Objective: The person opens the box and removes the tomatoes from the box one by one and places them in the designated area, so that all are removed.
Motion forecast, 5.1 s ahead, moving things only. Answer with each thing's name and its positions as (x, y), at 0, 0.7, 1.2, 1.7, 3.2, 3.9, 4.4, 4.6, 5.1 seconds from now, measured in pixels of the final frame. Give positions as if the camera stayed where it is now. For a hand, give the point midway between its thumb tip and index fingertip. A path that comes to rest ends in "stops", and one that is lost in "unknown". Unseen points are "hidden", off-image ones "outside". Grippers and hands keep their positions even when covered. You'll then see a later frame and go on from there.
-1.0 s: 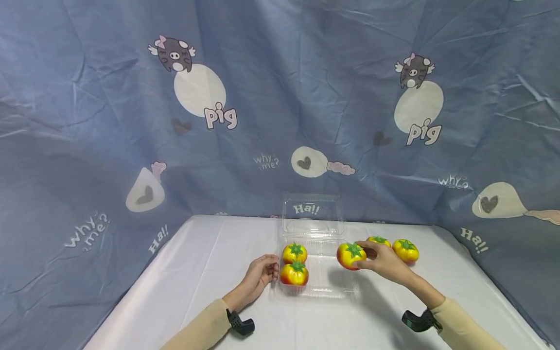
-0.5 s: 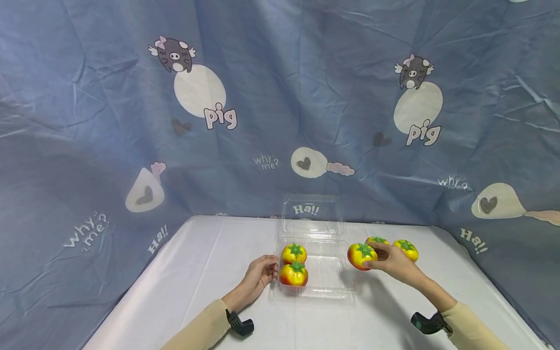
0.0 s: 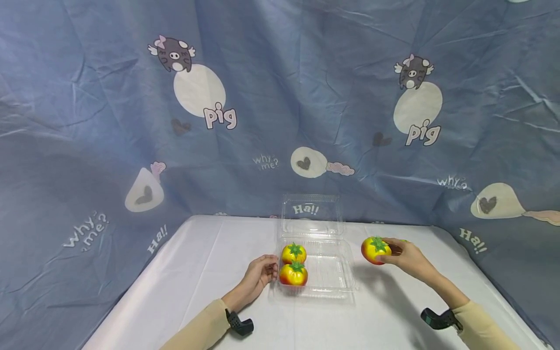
yellow-red tomato with green stem: (375, 250) (393, 244) (407, 243) (419, 243) (432, 250) stops
right hand: (373, 248) (390, 244) (405, 243) (418, 242) (433, 249) stops

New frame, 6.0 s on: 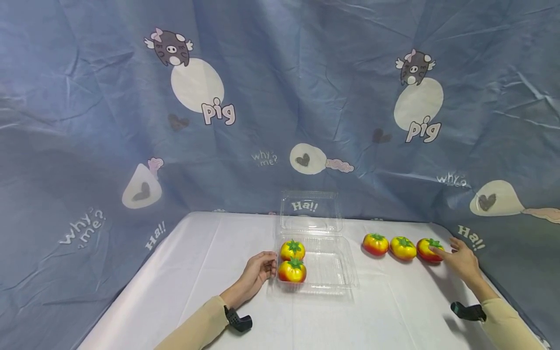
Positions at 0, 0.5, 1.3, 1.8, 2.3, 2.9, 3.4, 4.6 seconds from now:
right hand: (436, 242) (429, 237) (388, 231) (366, 234) (342, 239) (317, 245) (309, 251) (296, 264)

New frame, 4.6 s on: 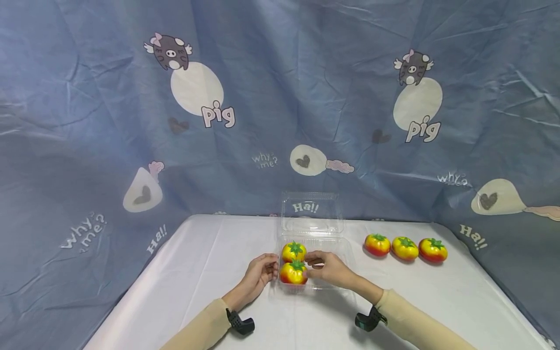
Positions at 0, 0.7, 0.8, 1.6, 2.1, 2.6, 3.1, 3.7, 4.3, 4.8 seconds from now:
yellow-red tomato with green stem: (294, 273) (294, 273) (294, 274) (294, 272) (295, 273) (296, 273) (299, 272) (302, 269) (309, 264) (315, 262)
right hand: (298, 265) (293, 271) (293, 271) (293, 272) (294, 272) (294, 271) (296, 269) (300, 266) (307, 262) (313, 259)

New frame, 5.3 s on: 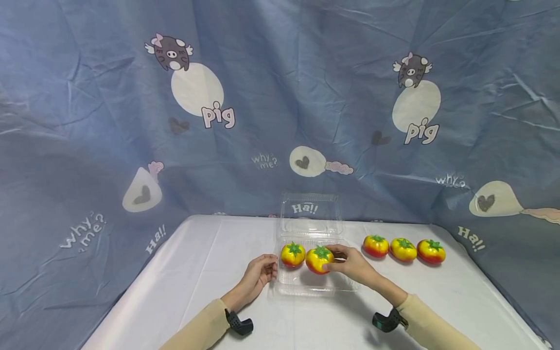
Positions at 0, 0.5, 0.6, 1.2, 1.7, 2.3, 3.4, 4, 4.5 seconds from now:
yellow-red tomato with green stem: (319, 260) (328, 259) (330, 259) (341, 256) (349, 255) (361, 253) (389, 243) (406, 237) (418, 236)
right hand: (319, 257) (327, 257) (330, 257) (341, 253) (350, 252) (362, 250) (390, 241) (407, 236) (419, 236)

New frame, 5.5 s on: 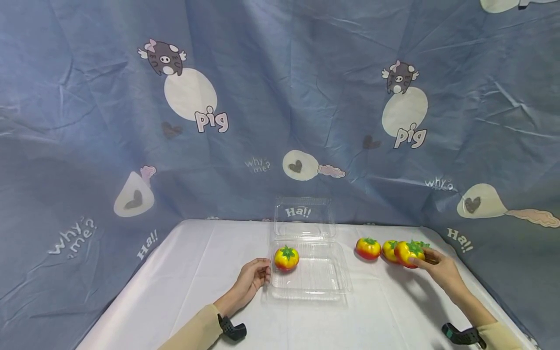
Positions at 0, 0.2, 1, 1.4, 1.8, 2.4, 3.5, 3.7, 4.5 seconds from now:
yellow-red tomato with green stem: (409, 254) (407, 257) (404, 268) (403, 272) stops
right hand: (411, 253) (410, 257) (406, 267) (405, 269) (405, 269) (405, 270) (409, 264) (409, 259) (403, 246)

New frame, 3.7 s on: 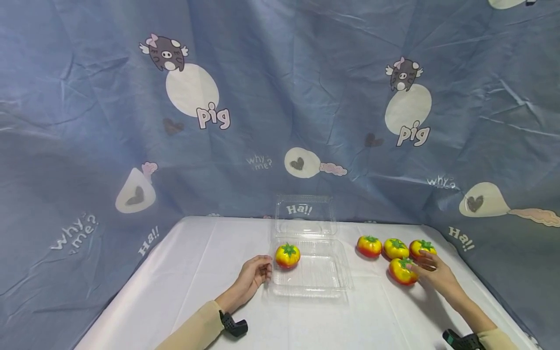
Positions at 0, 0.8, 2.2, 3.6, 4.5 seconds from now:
right hand: (410, 258) (404, 245) (365, 232) (315, 228) (291, 243)

